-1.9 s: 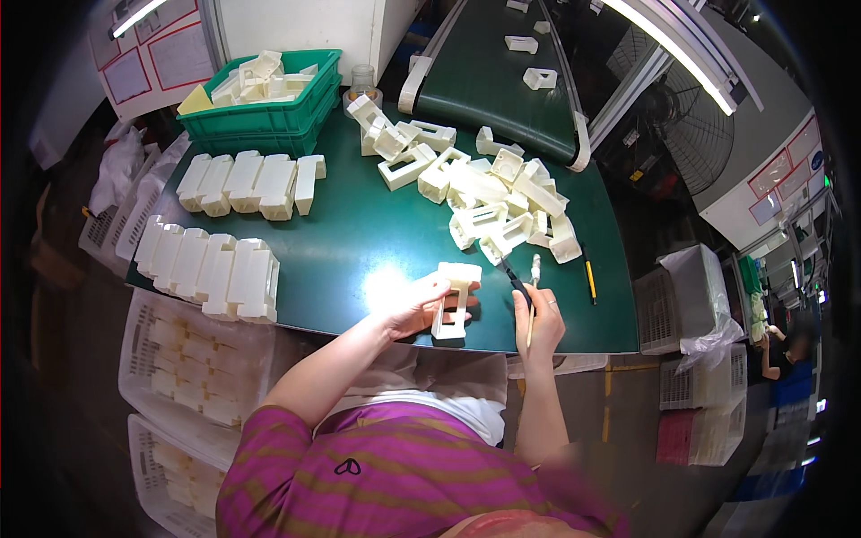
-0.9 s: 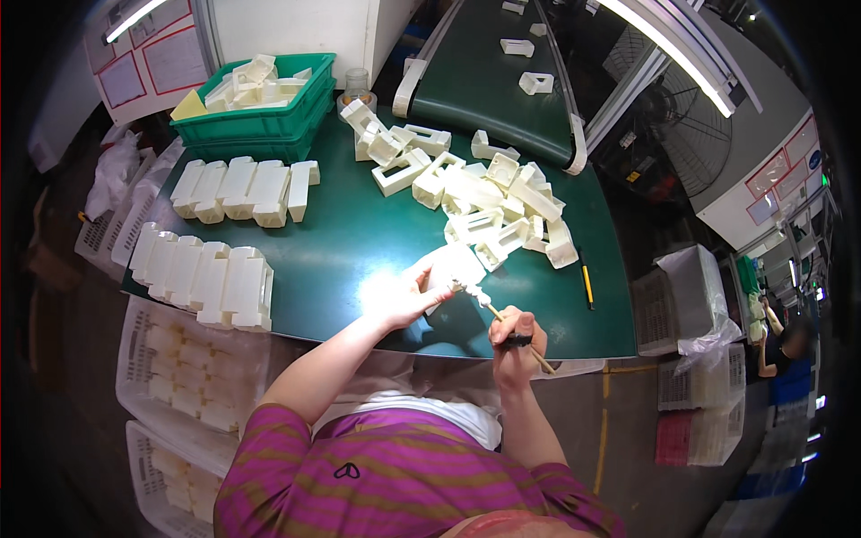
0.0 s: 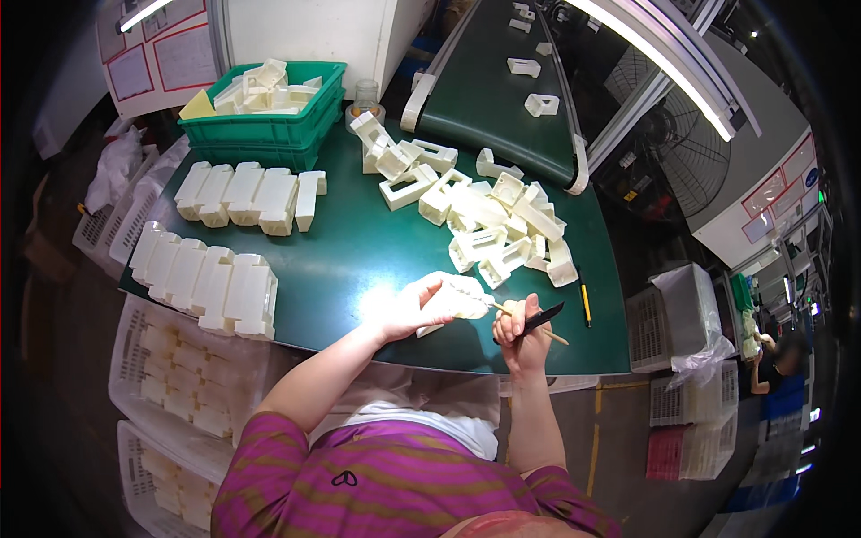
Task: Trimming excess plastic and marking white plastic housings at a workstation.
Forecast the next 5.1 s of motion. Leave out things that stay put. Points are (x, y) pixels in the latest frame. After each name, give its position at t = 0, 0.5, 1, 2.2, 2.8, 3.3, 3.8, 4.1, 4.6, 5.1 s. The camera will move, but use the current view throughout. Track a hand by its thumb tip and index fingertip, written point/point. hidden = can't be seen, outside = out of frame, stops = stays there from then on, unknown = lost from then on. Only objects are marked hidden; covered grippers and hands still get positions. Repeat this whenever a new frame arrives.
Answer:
black trimming knife: (538, 320) (532, 312) (524, 320) (513, 323) (503, 328) (496, 329) (494, 328) (492, 329) (523, 336) (514, 326)
wooden stick with white swab tip: (519, 319) (525, 313) (515, 312) (509, 315) (505, 315) (501, 316) (500, 316) (498, 317) (512, 321) (499, 317)
white plastic housing: (452, 300) (451, 295) (444, 281) (438, 284) (434, 281) (435, 282) (434, 281) (434, 283) (429, 277) (429, 276)
left hand: (452, 318)/(461, 283) (455, 317)/(460, 278) (444, 294)/(443, 262) (438, 271)/(443, 264) (432, 265)/(442, 259) (432, 265)/(441, 260) (433, 266)/(439, 261) (431, 265)/(440, 260) (411, 250)/(440, 253) (412, 251)/(442, 254)
right hand: (539, 297)/(522, 333) (540, 290)/(518, 318) (539, 300)/(514, 322) (528, 302)/(503, 323) (520, 303)/(497, 324) (513, 302)/(491, 322) (509, 302)/(490, 322) (506, 302)/(488, 323) (536, 310)/(509, 334) (522, 302)/(499, 330)

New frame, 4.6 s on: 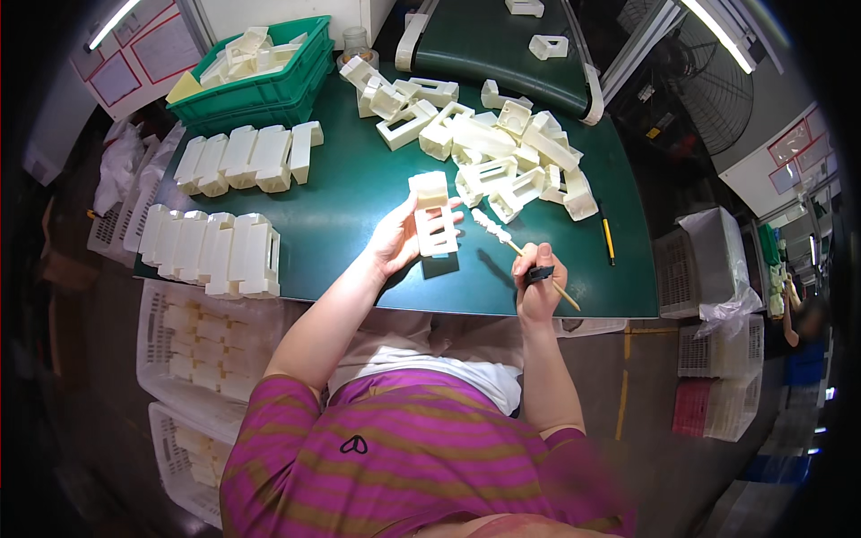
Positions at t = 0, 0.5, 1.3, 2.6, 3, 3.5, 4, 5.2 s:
black trimming knife: (538, 274) (529, 264) (539, 262) (588, 95) (555, 136) (493, 213) (522, 263) (551, 285)
wooden stick with white swab tip: (526, 258) (513, 255) (531, 256) (591, 95) (560, 138) (502, 216) (545, 278) (559, 273)
white plastic housing: (433, 215) (433, 214) (427, 210) (286, 237) stops
white plastic housing: (548, 47) (548, 47) (548, 47) (548, 47) (564, 63) (467, 228) (481, 262) (481, 264)
left hand: (412, 189)/(446, 191) (414, 190)/(448, 191) (426, 195)/(439, 190) (458, 291)/(467, 260) (470, 299)/(480, 275) (472, 235)/(453, 181) (461, 234)/(484, 247) (475, 255)/(492, 256)
right hand: (551, 245)/(523, 273) (536, 237)/(513, 269) (549, 236)/(527, 262) (565, 94)/(578, 96) (568, 67)/(578, 60) (479, 233)/(483, 210) (530, 289)/(535, 263) (571, 272)/(555, 260)

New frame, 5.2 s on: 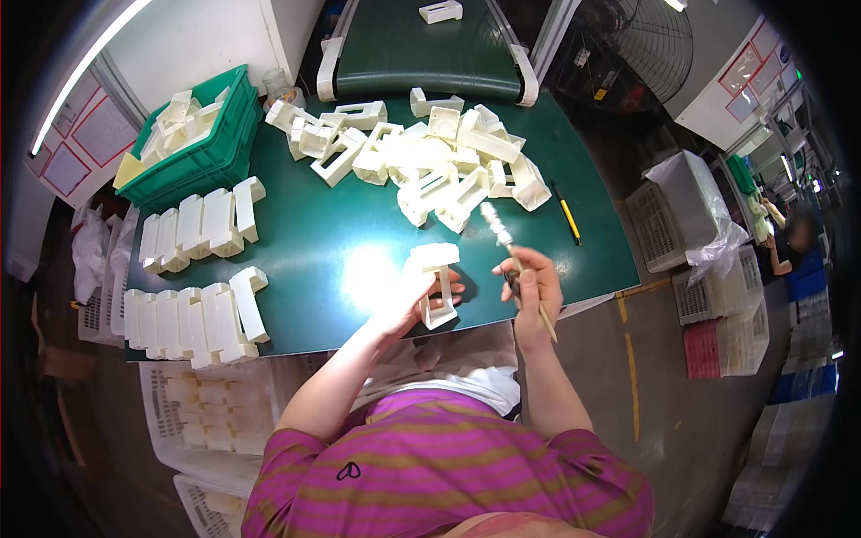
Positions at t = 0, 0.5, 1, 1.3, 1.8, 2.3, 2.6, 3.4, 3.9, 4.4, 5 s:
black trimming knife: (514, 285) (497, 307) (515, 292) (552, 273) (531, 290) (539, 295) (537, 300) (487, 277) (447, 255) (486, 254) hidden
wooden stick with white swab tip: (519, 272) (512, 302) (519, 283) (535, 271) (511, 284) (521, 289) (518, 293) (505, 287) (473, 275) (505, 268) (467, 337)
white plastic housing: (436, 284) (437, 283) (439, 283) (441, 283) (323, 230) (258, 216) stops
white plastic housing: (315, 140) (315, 140) (315, 140) (315, 140) (315, 140) (315, 140) (318, 136) (410, 266) (411, 274) (414, 281) (411, 269)
left hand: (432, 272)/(452, 267) (440, 281)/(452, 268) (445, 283)/(449, 264) (449, 286)/(452, 266) (319, 241)/(337, 214) (325, 191)/(312, 149) (333, 151)/(301, 139) (385, 234)/(423, 230) (401, 247)/(423, 237) (405, 264)/(425, 236) (428, 277)/(421, 246)
right hand: (531, 268)/(513, 259) (515, 274)/(495, 292) (522, 253)/(507, 279) (554, 251)/(537, 266) (536, 266)/(520, 284) (546, 272)/(531, 288) (541, 276)/(526, 292) (493, 292)/(489, 269) (465, 271)/(454, 249) (496, 266)/(490, 248) (468, 341)/(462, 333)

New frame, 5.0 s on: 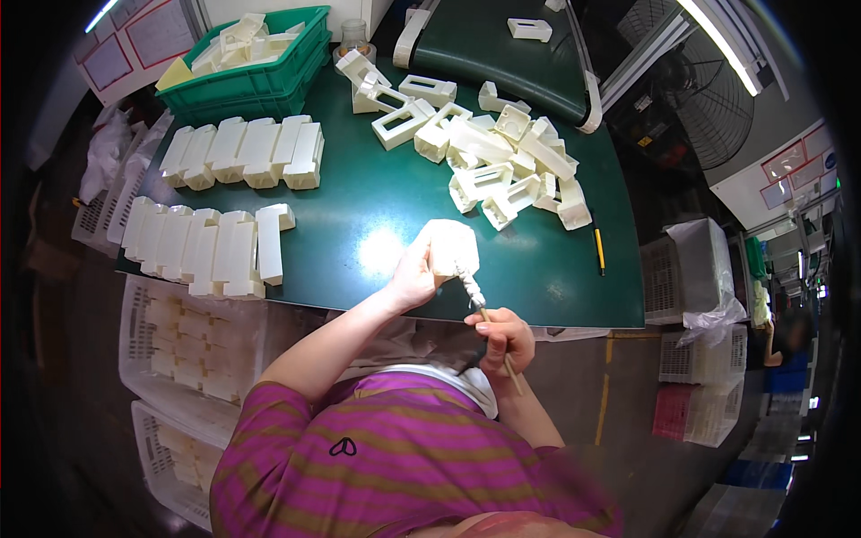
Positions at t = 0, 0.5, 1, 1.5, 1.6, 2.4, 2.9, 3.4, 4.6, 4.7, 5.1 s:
black trimming knife: hidden hidden (520, 310) (537, 313) (511, 295) (495, 286) (490, 293) (494, 293) (499, 242) (504, 244) (509, 247)
wooden stick with white swab tip: (491, 331) (489, 322) (521, 291) (515, 285) (512, 276) (519, 283) (517, 287) (519, 290) (519, 265) (522, 265) (527, 270)
white plastic housing: (452, 252) (440, 244) (444, 240) (462, 266) (455, 263) (371, 167) (350, 154) (331, 142) stops
white plastic housing: (402, 122) (402, 122) (402, 122) (402, 122) (402, 122) (402, 122) (402, 122) (418, 104) (465, 246) stops
left hand: (462, 264)/(463, 232) (443, 250)/(446, 232) (450, 246)/(451, 223) (465, 264)/(463, 249) (457, 262)/(454, 249) (383, 176)/(367, 139) (373, 142)/(362, 103) (426, 118)/(401, 86) (466, 228)/(481, 222) (467, 233)/(483, 225) (466, 235)/(482, 229)
right hand: (493, 335)/(485, 327) (497, 311)/(482, 315) (543, 280)/(520, 289) (549, 277)/(521, 294) (527, 259)/(508, 278) (516, 265)/(510, 275) (511, 270)/(507, 280) (515, 272)/(509, 281) (507, 258)/(514, 245) (510, 259)/(516, 245) (512, 262)/(521, 251)

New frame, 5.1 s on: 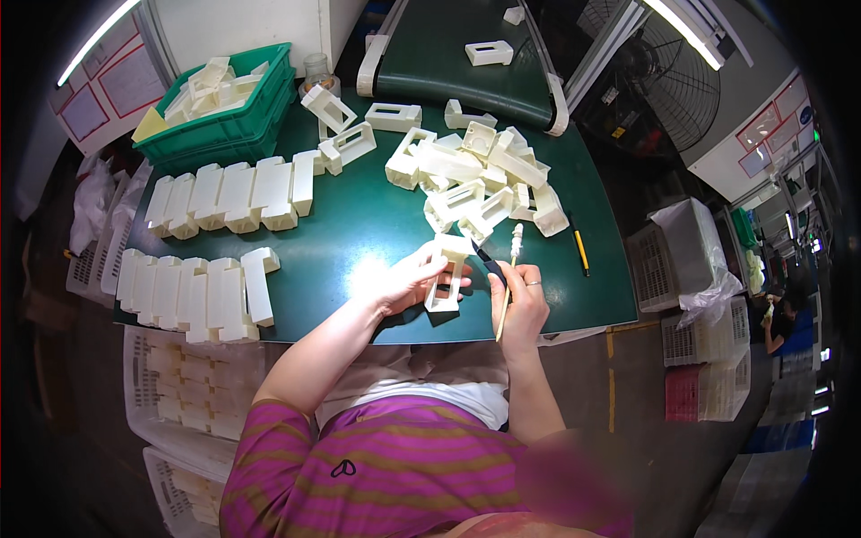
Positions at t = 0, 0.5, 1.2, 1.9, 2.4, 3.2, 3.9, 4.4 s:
black trimming knife: (488, 262) (525, 256) (487, 308) (497, 303) (541, 281) (515, 289) (523, 291) (528, 292)
wooden stick with white swab tip: (509, 282) (539, 274) (495, 289) (505, 290) (524, 273) (519, 276) (513, 282) (509, 285)
white plastic housing: (447, 273) (449, 264) (440, 268) (439, 250) (441, 259) (431, 245) (413, 233) (398, 239)
left hand: (444, 257)/(460, 248) (443, 256)/(458, 238) (437, 253)/(450, 244) (447, 258)/(446, 240) (444, 268)/(446, 242) (429, 262)/(430, 237) (386, 216)/(420, 213) (389, 217)/(398, 209)
right hand: (493, 277)/(500, 265) (532, 265)/(531, 252) (505, 276)/(488, 282) (523, 274)/(500, 283) (539, 252)/(526, 273) (534, 256)/(513, 272) unknown

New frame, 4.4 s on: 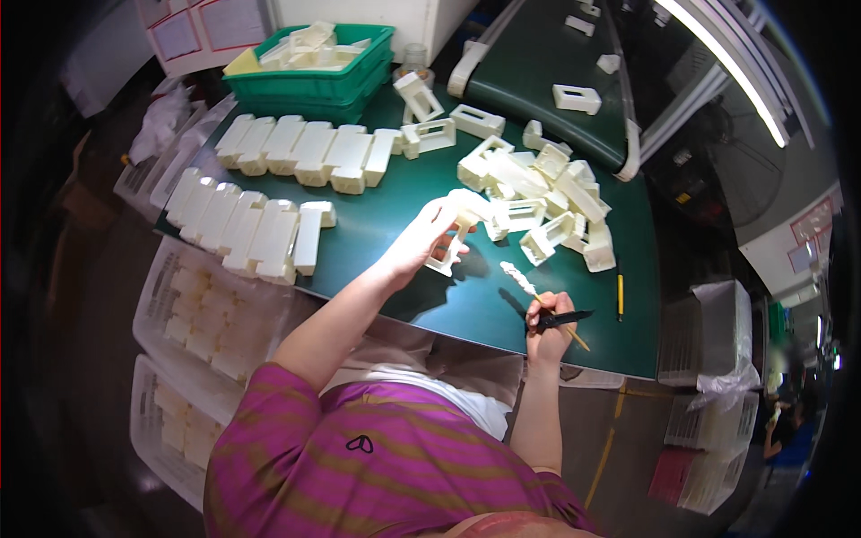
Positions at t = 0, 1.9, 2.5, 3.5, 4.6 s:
black trimming knife: (561, 319) hidden (542, 314) (516, 275) (545, 332)
wooden stick with white swab tip: (545, 307) (574, 98) (547, 329) (540, 303) (550, 326)
white plastic housing: (455, 231) (323, 250) stops
white plastic housing: (576, 100) (561, 95) (479, 255) (478, 278) (482, 255)
left hand: (452, 207)/(462, 205) (465, 322)/(480, 313) (478, 246)/(491, 240) (482, 263)/(499, 255) (486, 277)/(491, 236)
right hand: (568, 296)/(548, 305) (554, 107)/(565, 91) (528, 319)/(530, 304) (521, 300)/(523, 274) (568, 306)/(544, 308)

